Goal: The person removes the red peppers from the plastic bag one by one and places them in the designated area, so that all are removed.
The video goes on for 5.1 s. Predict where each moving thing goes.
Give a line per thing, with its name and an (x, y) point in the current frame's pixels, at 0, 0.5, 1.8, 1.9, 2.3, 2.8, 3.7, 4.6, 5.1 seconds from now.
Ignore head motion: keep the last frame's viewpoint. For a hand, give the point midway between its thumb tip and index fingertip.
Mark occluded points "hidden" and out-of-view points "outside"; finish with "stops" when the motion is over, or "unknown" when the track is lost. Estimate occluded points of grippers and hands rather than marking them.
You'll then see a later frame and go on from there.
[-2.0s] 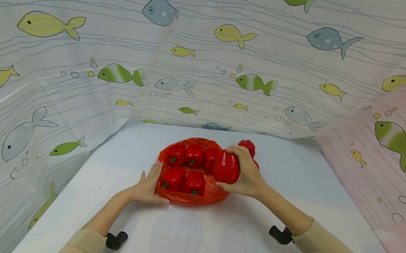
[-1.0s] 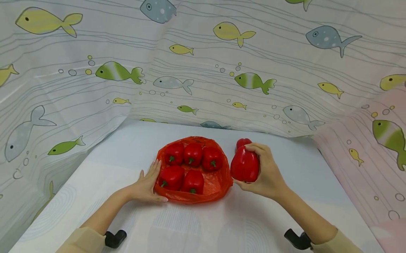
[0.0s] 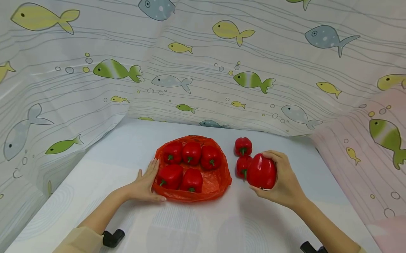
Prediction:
red bell pepper: (262, 172) (264, 174) (251, 200) stops
right hand: (255, 173) (258, 175) (242, 202) (240, 202) (237, 200) (236, 199) (243, 184) (231, 179) (220, 179)

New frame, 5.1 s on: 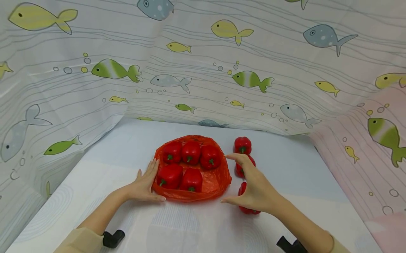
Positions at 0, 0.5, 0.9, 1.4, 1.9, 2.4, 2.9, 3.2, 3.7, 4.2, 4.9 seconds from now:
red bell pepper: (192, 181) (192, 181) (192, 181) (192, 181) (192, 181) (192, 181) (191, 179) (190, 178) (194, 171) (206, 166) (228, 162)
right hand: (220, 179) (210, 177) (203, 173) (196, 172) (189, 172) (184, 176) (182, 177) (183, 177) (186, 171) (200, 167) (222, 162)

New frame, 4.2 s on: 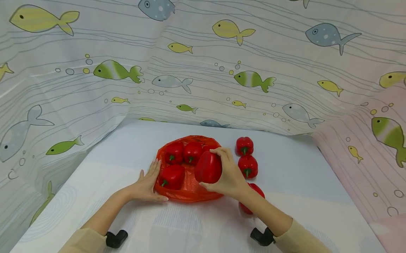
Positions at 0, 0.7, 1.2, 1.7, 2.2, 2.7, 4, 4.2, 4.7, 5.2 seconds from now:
red bell pepper: (208, 167) (230, 163) (249, 160) (268, 155) (275, 152) (279, 150) (266, 151) stops
right hand: (202, 168) (224, 163) (244, 159) (264, 154) (273, 152) (276, 148) (261, 150) stops

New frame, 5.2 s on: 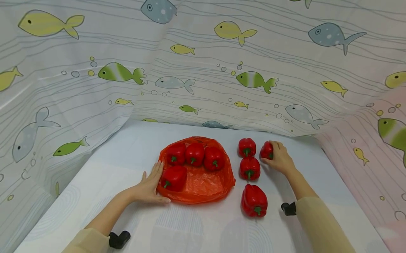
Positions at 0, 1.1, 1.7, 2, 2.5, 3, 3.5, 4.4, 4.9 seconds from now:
right hand: (264, 151) (256, 146) (238, 150) (232, 151) (221, 152) (208, 156) (195, 162) (179, 167) (170, 170)

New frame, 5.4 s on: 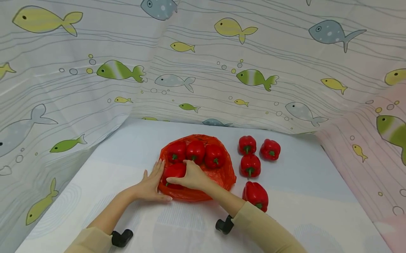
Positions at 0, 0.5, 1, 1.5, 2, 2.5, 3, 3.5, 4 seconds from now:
red bell pepper: (176, 174) (180, 171) (193, 167) (202, 165) (214, 164) (235, 162) (264, 156) (280, 158) (277, 169)
right hand: (172, 171) (177, 170) (187, 165) (196, 165) (210, 166) (230, 164) (261, 156) (277, 159) (274, 168)

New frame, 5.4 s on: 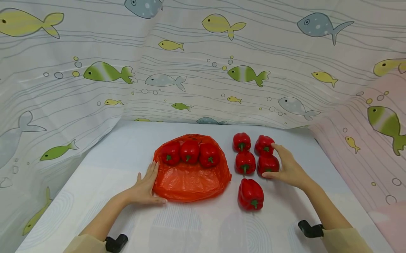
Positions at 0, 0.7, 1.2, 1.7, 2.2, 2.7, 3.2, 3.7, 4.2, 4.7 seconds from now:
right hand: (264, 160) (248, 159) (234, 162) (221, 165) (210, 165) (200, 164) (193, 159) (186, 151) (180, 144) (170, 146)

